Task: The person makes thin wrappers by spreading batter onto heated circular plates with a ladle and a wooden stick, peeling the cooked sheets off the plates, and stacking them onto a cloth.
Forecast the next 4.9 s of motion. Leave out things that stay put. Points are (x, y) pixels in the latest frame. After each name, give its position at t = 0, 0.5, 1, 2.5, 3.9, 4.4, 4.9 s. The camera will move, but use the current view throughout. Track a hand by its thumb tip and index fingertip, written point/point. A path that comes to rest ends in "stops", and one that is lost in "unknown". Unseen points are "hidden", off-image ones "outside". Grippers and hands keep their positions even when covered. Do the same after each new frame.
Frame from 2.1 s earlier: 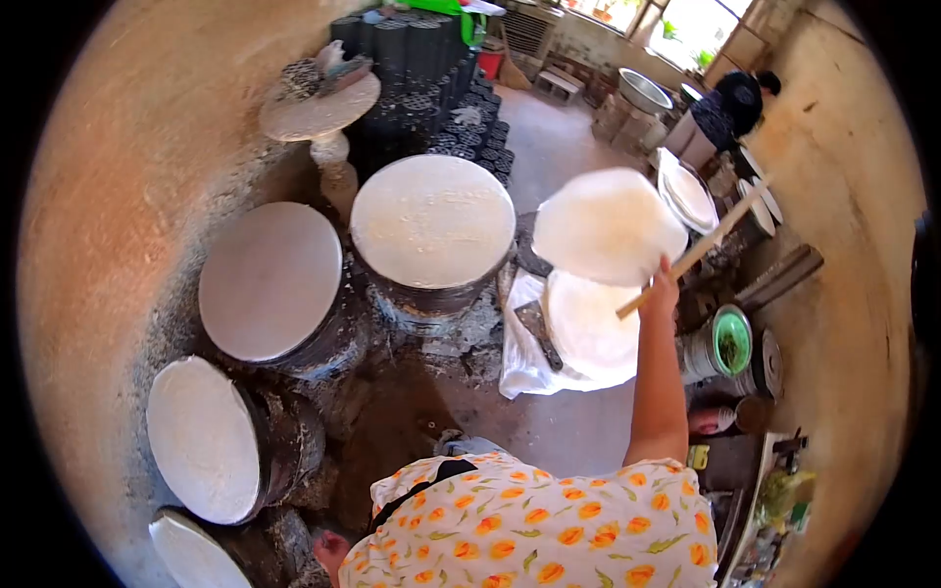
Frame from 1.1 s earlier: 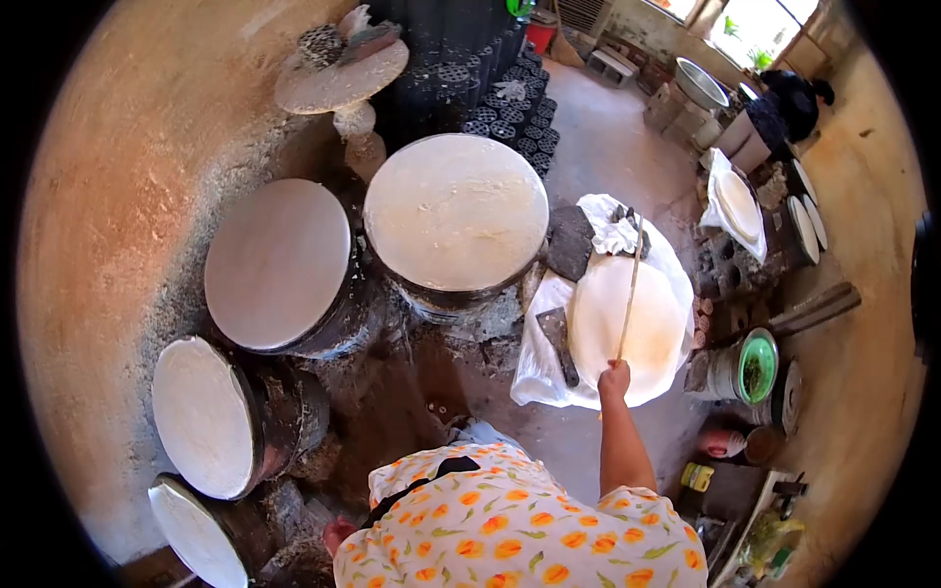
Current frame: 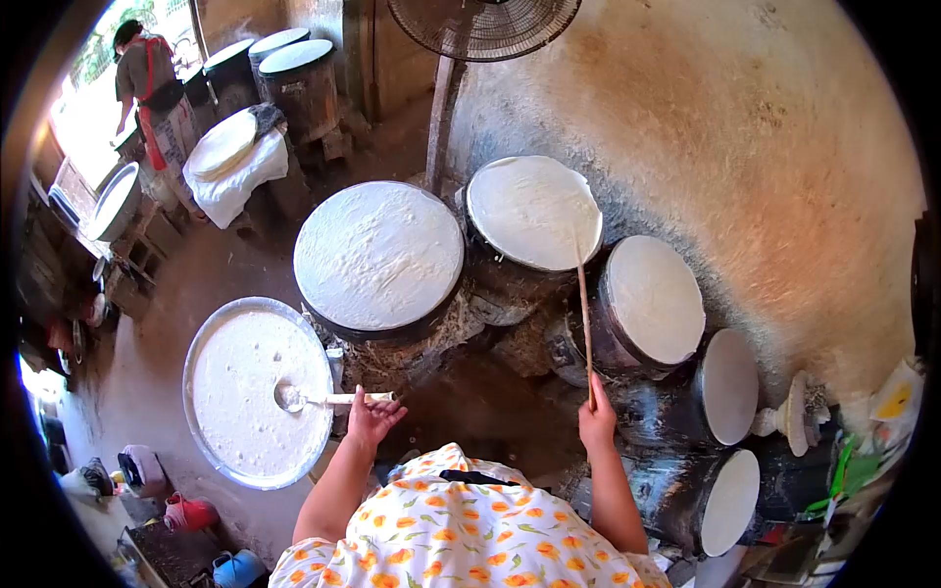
flat wooden stick: (585, 316) (542, 278) (543, 299) (452, 304) (731, 444) (727, 444) (745, 418)
metal ladle with wooden handle: (326, 398) (294, 426) (262, 391) (250, 385) (756, 400) (786, 366) (780, 359)
left hand: (360, 388)/(381, 396) (298, 435)/(298, 442) (269, 399)/(269, 402) (254, 412)/(261, 411) (743, 406)/(741, 407) (766, 364)/(778, 358) (767, 362)/(766, 365)
right hand: (588, 405)/(598, 376) (558, 348)/(554, 316) (569, 384)/(564, 350) (523, 393)/(506, 364) (685, 492)/(707, 477) (682, 488)/(701, 477) (713, 449)/(728, 439)

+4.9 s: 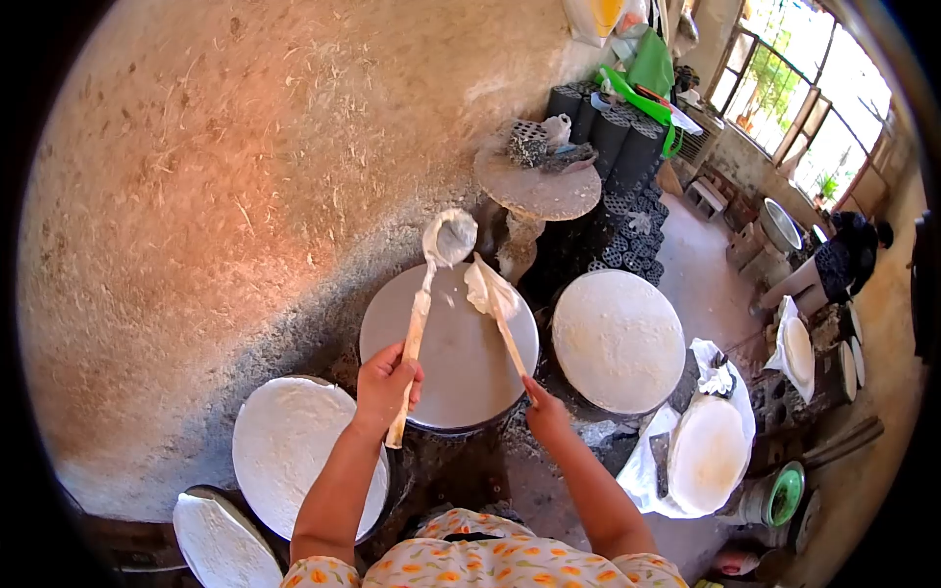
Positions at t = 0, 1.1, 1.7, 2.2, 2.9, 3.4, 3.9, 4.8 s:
flat wooden stick: (506, 332) (501, 335) (477, 317) (464, 329) (463, 383) (492, 359) (472, 402) (482, 444)
metal ladle with wooden handle: (421, 316) (363, 339) (346, 352) (335, 370) (335, 419) (346, 450) (353, 453) (303, 496)
left hand: (415, 363)/(420, 365) (360, 389)/(373, 386) (348, 400)/(360, 395) (346, 420)/(357, 422) (350, 466)/(365, 466) (368, 494)/(381, 490) (364, 496)/(379, 498) (314, 537)/(328, 538)
right hand: (533, 409)/(527, 378) (528, 407)/(515, 379) (515, 387)/(501, 358) (512, 378)/(491, 354) (557, 398)/(529, 387) (560, 387)/(533, 374) (560, 450)/(544, 436) (525, 514)/(516, 495)

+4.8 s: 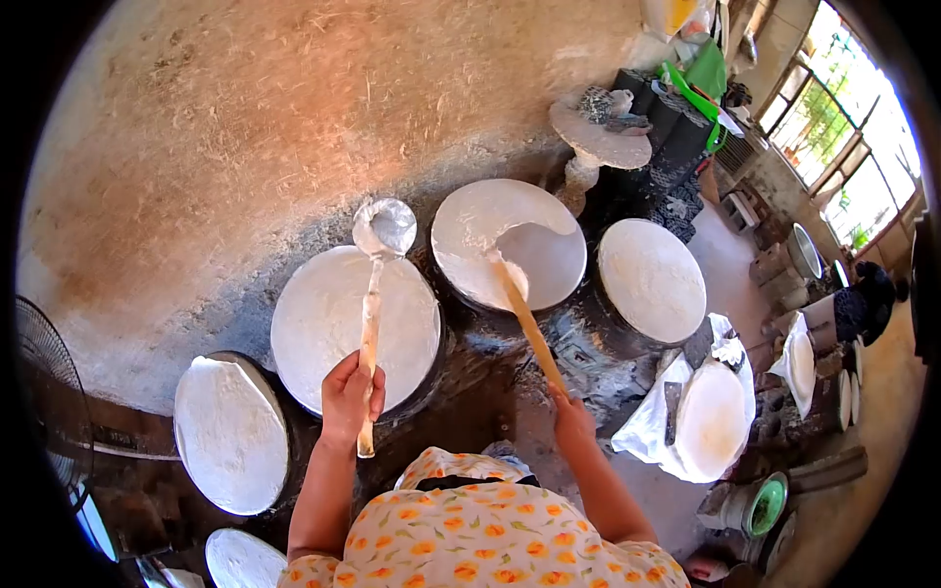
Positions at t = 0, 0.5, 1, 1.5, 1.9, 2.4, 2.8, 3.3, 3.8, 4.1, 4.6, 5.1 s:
flat wooden stick: (529, 329) (518, 341) (544, 308) (575, 230) (563, 269) (575, 281) (563, 278) (556, 251) (572, 282) (527, 298) (582, 285) (547, 301)
metal ladle with wooden handle: (372, 316) (424, 294) (452, 275) (440, 283) (451, 283) (452, 283) (444, 290) (459, 298) (479, 284) (492, 297) (481, 283) (443, 305)
left hand: (365, 366)/(380, 371) (413, 346)/(426, 352) (442, 328)/(454, 328) (435, 340)/(446, 337) (440, 340)/(453, 337) (436, 340)/(449, 339) (431, 342)/(443, 348) (447, 344)/(455, 350) (476, 314)/(480, 319) (491, 319)/(495, 325) (464, 335)/(475, 333) (433, 348)/(446, 342)
right hand: (557, 407)/(551, 388) (561, 412)/(552, 391) (583, 381)/(574, 361) (596, 304)/(593, 281) (584, 323)/(581, 294) (586, 336)/(584, 309) (577, 335)/(571, 303) (576, 310)/(571, 282) (596, 359)/(592, 328) (554, 385)/(546, 350) (589, 361)/(593, 327) (570, 357)/(564, 324)

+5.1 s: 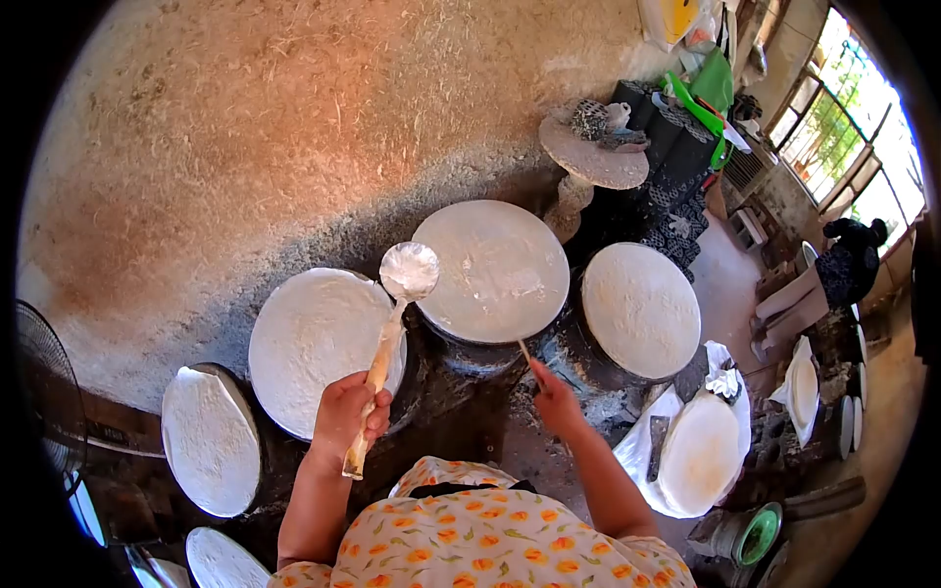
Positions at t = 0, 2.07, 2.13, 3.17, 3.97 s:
flat wooden stick: (518, 335) (451, 375) (460, 377) (489, 396) (503, 402)
metal ladle with wooden handle: (385, 347) outside stops
thin round wrapper: (325, 353) (325, 353) (325, 353) (325, 353) (289, 349)
left hand: (373, 389)/(390, 382) (335, 557)/(338, 562) (329, 545)/(332, 548) (371, 456)/(366, 448) (300, 383)/(299, 381)
right hand: (539, 394)/(534, 360) (500, 432)/(484, 391) (511, 431)/(494, 393) (571, 428)/(544, 407) (579, 459)/(563, 437)

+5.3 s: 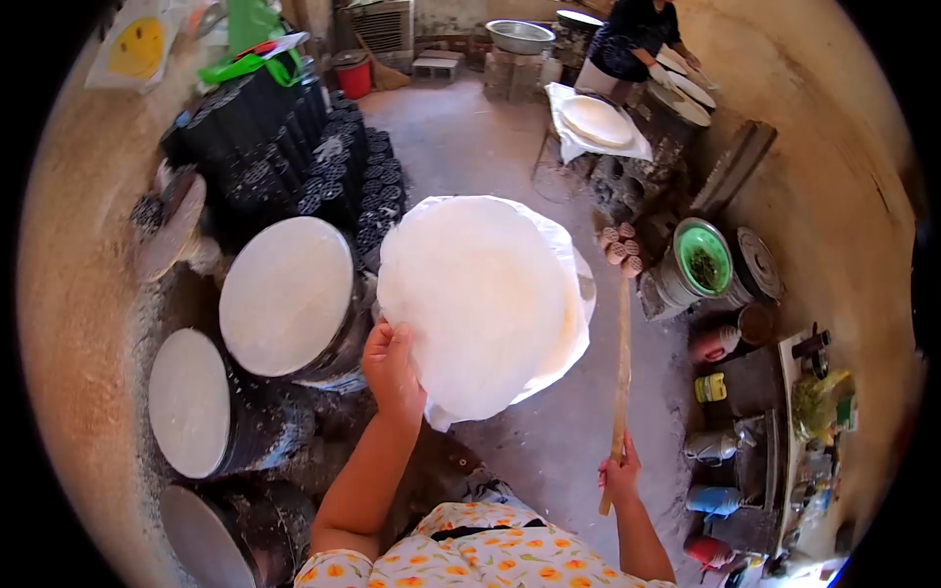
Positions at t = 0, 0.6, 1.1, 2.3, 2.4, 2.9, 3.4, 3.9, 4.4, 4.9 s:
flat wooden stick: (620, 390) (583, 373) (303, 428) outside outside outside outside outside outside outside
left hand: (406, 328)/(405, 339) (464, 371)/(464, 370) (385, 581)/(387, 576) outside outside outside unknown
right hand: (609, 463)/(625, 429) (587, 449)/(595, 417) (402, 449)/(365, 432) outside outside outside outside outside outside outside

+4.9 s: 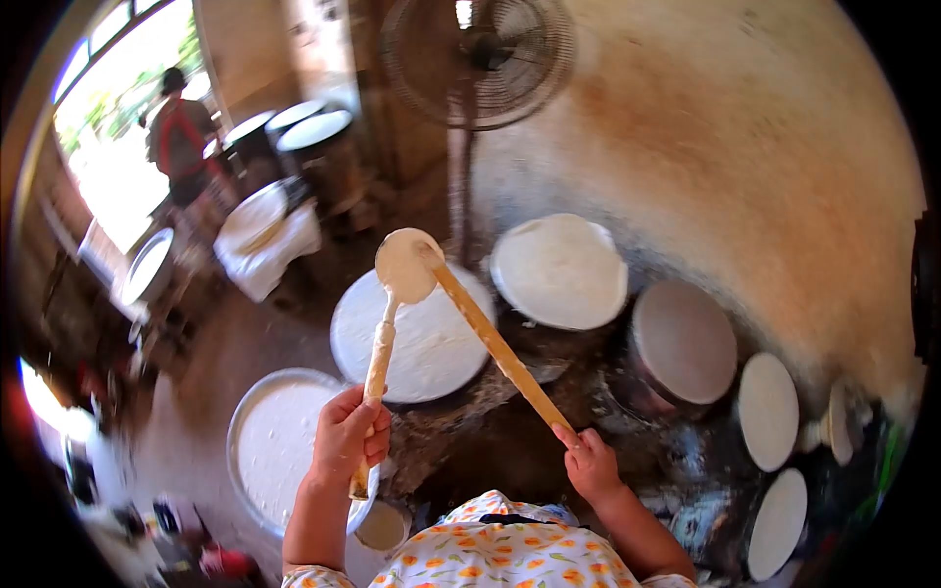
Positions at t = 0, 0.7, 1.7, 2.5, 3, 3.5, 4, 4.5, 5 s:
flat wooden stick: (500, 350) (735, 368) (725, 350) (698, 337) (695, 331) (692, 340) (699, 354) (708, 342) (690, 356)
metal ladle with wooden handle: (382, 350) (736, 329) (729, 277) (711, 281) (721, 257) (733, 257) (742, 278) (746, 295) (752, 297)
left hand: (377, 401)/(387, 396) (714, 354)/(716, 356) (704, 302)/(707, 307) (682, 306)/(684, 316) (690, 290)/(696, 295) (695, 296)/(703, 300) (701, 318)/(703, 324) (694, 336)/(693, 346) (689, 339)/(687, 340)
right hand: (574, 449)/(558, 428) (724, 450)/(734, 424) (716, 411)/(723, 388) (701, 398)/(701, 375) (704, 394)/(704, 371) (715, 396)/(709, 374) (726, 398)/(718, 378) (729, 389)/(721, 367) (734, 403)/(723, 386)

